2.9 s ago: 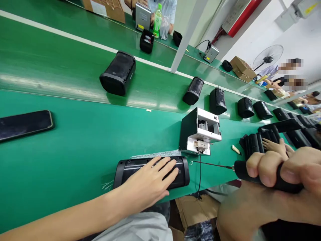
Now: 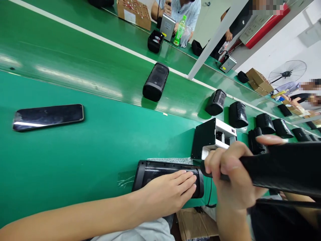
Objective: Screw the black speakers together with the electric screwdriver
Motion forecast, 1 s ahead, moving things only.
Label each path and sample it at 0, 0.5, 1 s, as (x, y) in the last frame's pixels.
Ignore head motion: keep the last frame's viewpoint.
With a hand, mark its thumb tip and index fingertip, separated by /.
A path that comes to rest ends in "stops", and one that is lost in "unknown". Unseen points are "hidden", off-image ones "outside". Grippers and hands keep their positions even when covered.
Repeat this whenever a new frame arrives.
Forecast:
black electric screwdriver: (258, 171) (237, 178) outside
right hand: (219, 153)/(247, 144) (206, 164)/(211, 178) outside

